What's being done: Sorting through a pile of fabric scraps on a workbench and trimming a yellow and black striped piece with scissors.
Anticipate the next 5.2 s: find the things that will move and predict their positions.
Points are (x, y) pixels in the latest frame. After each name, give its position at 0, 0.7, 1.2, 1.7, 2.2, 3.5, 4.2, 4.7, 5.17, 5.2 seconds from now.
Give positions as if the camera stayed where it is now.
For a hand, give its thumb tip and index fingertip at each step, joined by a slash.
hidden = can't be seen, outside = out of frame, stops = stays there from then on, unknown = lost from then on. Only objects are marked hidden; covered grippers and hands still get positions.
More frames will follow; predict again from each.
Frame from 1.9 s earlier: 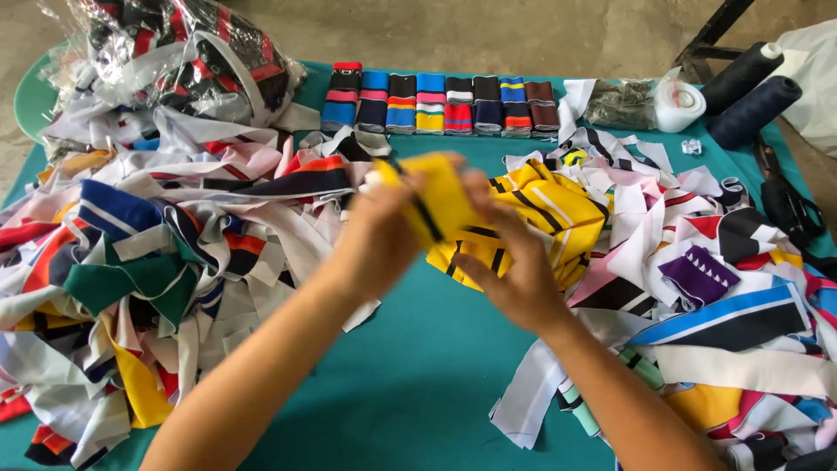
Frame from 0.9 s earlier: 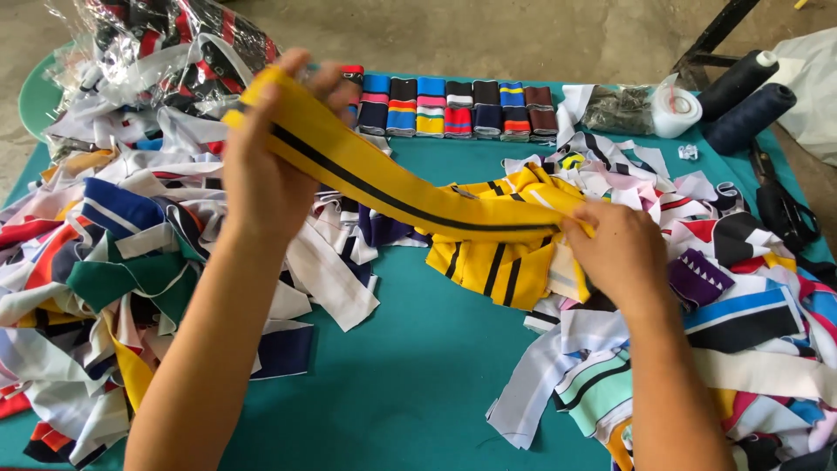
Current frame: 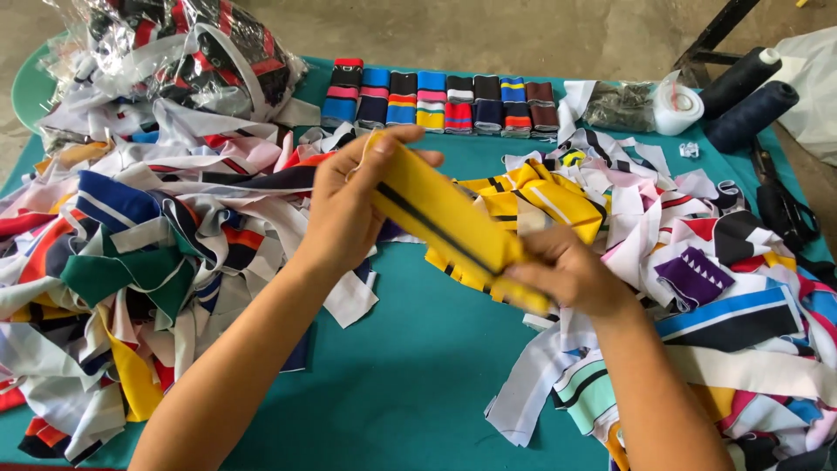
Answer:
yellow fabric strip with black stripe: (442, 218) (367, 283) (378, 274) (389, 274) (430, 264) (425, 216) (427, 244) (423, 231) (394, 227) (393, 228)
red and green thread snips: (485, 198) (485, 198) (480, 205) (537, 184) (509, 246) (486, 238) (493, 259) hidden hidden hidden
left hand: (384, 137)/(412, 125) (347, 112)/(365, 154) (381, 152)/(393, 170) (406, 180)/(409, 184) (425, 167)/(465, 205) (411, 167)/(401, 131) (404, 159)/(429, 180) (436, 234)/(433, 200) (427, 247)/(405, 204) (427, 247)/(404, 203)
right hand: (501, 268)/(492, 281) (426, 435)/(404, 425) (490, 221)/(495, 208) (538, 197)/(533, 192) (468, 239)/(474, 280) (439, 256)/(463, 284) (448, 283)/(473, 303) (497, 209)/(482, 244) (462, 240)/(456, 280) (459, 243)/(458, 282)

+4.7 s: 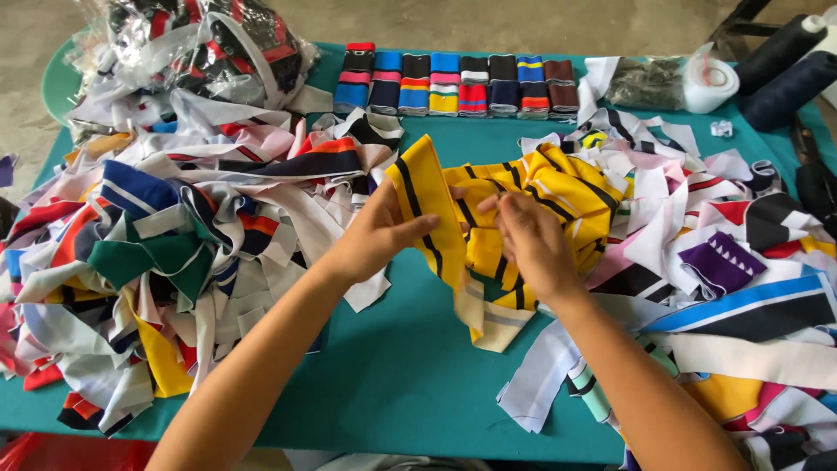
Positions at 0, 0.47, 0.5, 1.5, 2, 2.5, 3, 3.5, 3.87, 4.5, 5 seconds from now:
yellow fabric strip with black stripe: (430, 216) (402, 211) (401, 213) (393, 211) (389, 207) (393, 210) (391, 208) (393, 208) stops
left hand: (443, 218)/(441, 184) (434, 231)/(412, 187) (434, 231)/(410, 187) (433, 225)/(404, 190) (428, 224)/(399, 185) (443, 236)/(414, 188) (441, 233)/(410, 184) (446, 240)/(419, 186) (443, 238)/(413, 185) (446, 243)/(424, 189) (447, 239)/(420, 187)
right hand: (507, 192)/(492, 229) (471, 225)/(466, 265) (469, 227)/(468, 267) (456, 238)/(456, 278) (462, 239)/(457, 279) (457, 233)/(453, 273) (460, 231)/(460, 277) stops

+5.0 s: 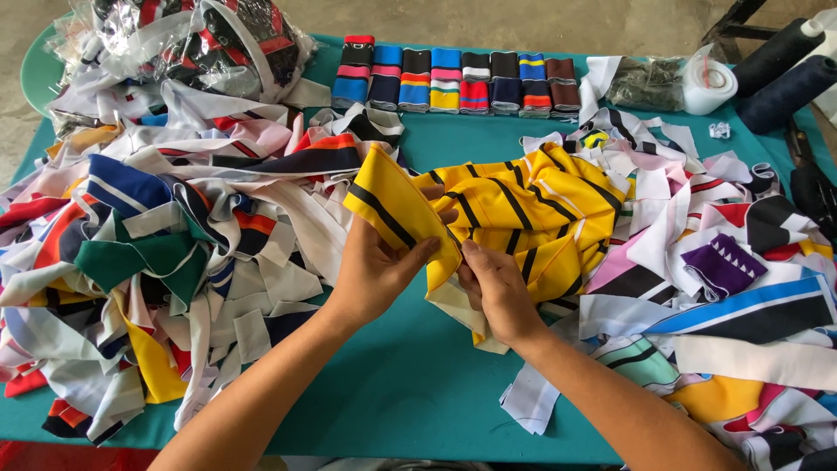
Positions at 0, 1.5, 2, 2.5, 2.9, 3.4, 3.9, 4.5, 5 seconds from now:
yellow fabric strip with black stripe: (402, 213) (408, 221) (408, 222) (406, 223) (407, 222) (410, 223) (414, 225) stops
left hand: (454, 242)/(426, 189) (462, 250)/(434, 198) (455, 253)/(430, 196) (459, 255)/(431, 198) (460, 255)/(434, 197) (461, 255)/(435, 198) (464, 262)/(441, 202) stops

